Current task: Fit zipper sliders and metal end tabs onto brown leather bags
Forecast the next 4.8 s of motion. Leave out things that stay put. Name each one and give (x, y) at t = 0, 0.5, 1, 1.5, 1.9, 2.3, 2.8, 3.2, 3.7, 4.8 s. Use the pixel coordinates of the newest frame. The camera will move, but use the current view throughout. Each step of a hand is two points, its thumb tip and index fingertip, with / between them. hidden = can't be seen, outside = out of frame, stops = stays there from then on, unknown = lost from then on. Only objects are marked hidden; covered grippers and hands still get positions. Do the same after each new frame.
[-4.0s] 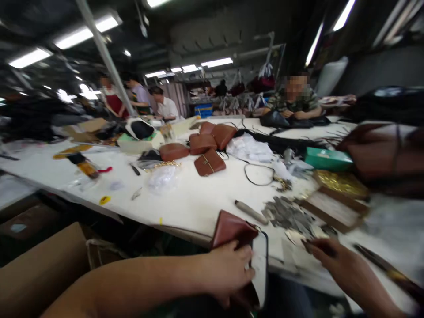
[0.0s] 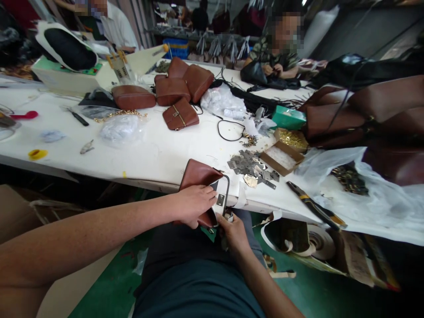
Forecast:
brown leather bag: (202, 187) (229, 225) (234, 227) (233, 221) (233, 221) (233, 225) (234, 226) (238, 225) (232, 227) (238, 231)
grey-handled hand tool: (229, 217) (236, 203) (218, 190) (230, 186) (229, 188) (226, 191) (227, 192) (228, 193) (216, 155) (218, 167)
left hand: (198, 224)/(217, 202) (216, 210)/(213, 198) (219, 207)/(214, 219) (218, 199)/(218, 208) (217, 200)/(215, 210) (217, 201)/(214, 210) (217, 202)/(213, 212) (218, 203)/(215, 214) (221, 214)/(220, 221) (224, 210)/(225, 212)
right hand: (217, 213)/(221, 219) (239, 214)/(239, 212) (217, 168)/(217, 184) (239, 169)/(234, 180) (238, 169)/(233, 180) (226, 177)/(223, 186) (227, 178)/(224, 188) (226, 180)/(222, 190) (211, 155)/(216, 148) (285, 216)/(282, 220)

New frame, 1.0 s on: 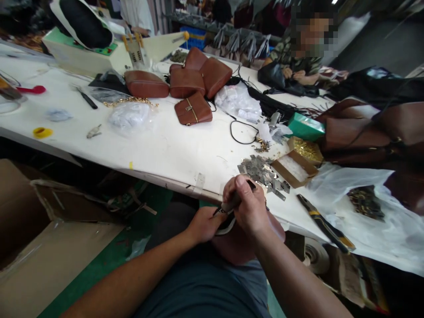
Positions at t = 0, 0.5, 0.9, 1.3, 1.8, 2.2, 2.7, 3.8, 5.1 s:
brown leather bag: (242, 237) (241, 230) (241, 230) (241, 235) (242, 236) (247, 235) (242, 238) (245, 241) (233, 241)
grey-handled hand tool: (235, 199) (245, 196) (242, 196) (241, 200) (240, 200) (240, 202) (229, 157) (228, 170) (228, 170)
strip of tape: hidden hidden hidden hidden hidden hidden hidden (280, 242) (239, 221)
left hand: (228, 214)/(221, 225) (227, 204)/(225, 214) (226, 206)/(222, 215) (226, 206)/(221, 215) (225, 207)/(220, 217) (227, 209)/(222, 219) (233, 223)/(228, 229) (233, 218)/(233, 219) (231, 225)/(242, 219)
right hand: (239, 176)/(235, 192) (258, 178)/(251, 188) (257, 178)/(249, 188) (246, 186)/(241, 195) (245, 187)/(239, 196) (245, 189)/(239, 199) (226, 157)/(231, 151) (294, 231)/(289, 233) (245, 224)/(246, 228)

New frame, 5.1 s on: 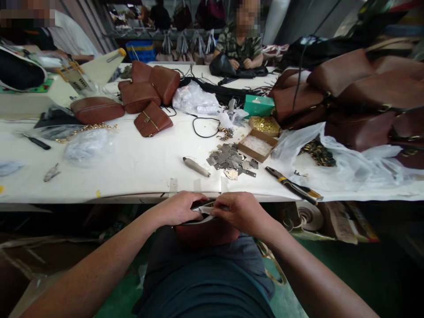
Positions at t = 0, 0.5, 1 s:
left hand: (201, 216)/(212, 206) (207, 213)/(206, 203) (211, 207)/(208, 207)

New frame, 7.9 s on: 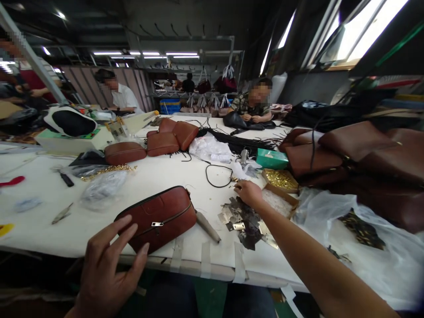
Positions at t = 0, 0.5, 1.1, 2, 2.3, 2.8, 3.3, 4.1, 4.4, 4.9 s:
gold padlock-shaped fitting: (236, 182) (216, 256) (203, 266) (206, 264) (199, 279) (180, 262) (159, 212) (155, 214) (153, 216) (154, 218)
left hand: (145, 243)/(138, 223) (209, 262)/(210, 242) (202, 261)/(197, 257) (190, 267)/(194, 253) (191, 284)/(196, 273) (147, 246)/(149, 229) (141, 215)/(144, 203) (145, 218)/(160, 203) (146, 221)/(158, 210) (146, 224)/(148, 222)
right hand: (235, 189)/(234, 189) (224, 250)/(214, 250) (202, 294)/(203, 258) (206, 271)/(206, 271) (202, 281)/(204, 277) (180, 264)/(183, 268) (159, 214)/(161, 216) (155, 214)/(157, 218) (153, 217)/(155, 221) (153, 219)/(158, 222)

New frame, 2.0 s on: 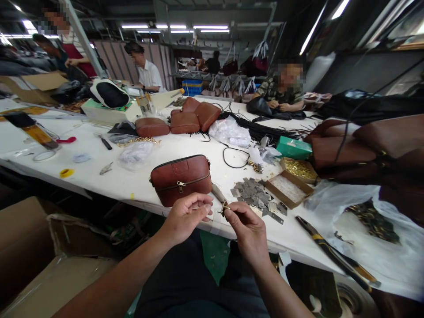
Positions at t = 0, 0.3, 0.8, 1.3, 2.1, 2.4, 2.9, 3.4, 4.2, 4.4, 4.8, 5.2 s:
gold padlock-shaped fitting: (225, 208) (218, 217) (206, 202) (188, 170) (184, 172) (184, 172) (184, 174) (185, 173) (188, 173) (188, 173) (185, 175) (185, 176)
left hand: (213, 207)/(214, 202) (213, 217)/(216, 214) (182, 187)/(184, 177) (173, 170)/(177, 162) (177, 173)/(188, 164) (178, 175)/(187, 169) (178, 177)/(179, 176) (180, 176)/(179, 177) (179, 176)/(184, 173) (179, 176)/(184, 174) stops
right hand: (225, 213)/(224, 213) (221, 218)/(222, 216) (206, 203)/(208, 206) (188, 172)/(189, 174) (185, 172)/(185, 176) (184, 173)/(185, 177) (184, 174)/(186, 178) (185, 173)/(189, 177) (187, 175)/(189, 175) (186, 175)/(188, 176) (181, 176)/(187, 178) (189, 174)/(187, 164)

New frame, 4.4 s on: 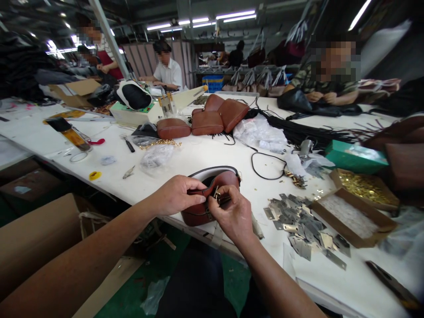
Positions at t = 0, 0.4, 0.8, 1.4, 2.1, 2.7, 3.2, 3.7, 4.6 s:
brown leather bag with front zipper: (208, 197) (210, 197) (212, 204) (198, 304) outside outside outside outside outside
gold padlock-shaped fitting: (216, 194) (213, 197) (215, 203) (202, 253) (235, 305) (229, 295) (229, 293) hidden hidden
left hand: (206, 199)/(211, 196) (206, 203)/(212, 200) (210, 203)/(212, 200) (196, 255)/(202, 240) (235, 309)/(234, 300) (230, 300)/(239, 293) (230, 298)/(239, 290) outside/(234, 317) outside
right hand: (214, 197)/(217, 199) (208, 198)/(215, 202) (221, 202)/(218, 188) (206, 253)/(211, 247) (242, 304)/(246, 302) (236, 290)/(236, 301) (235, 291)/(233, 305) outside outside

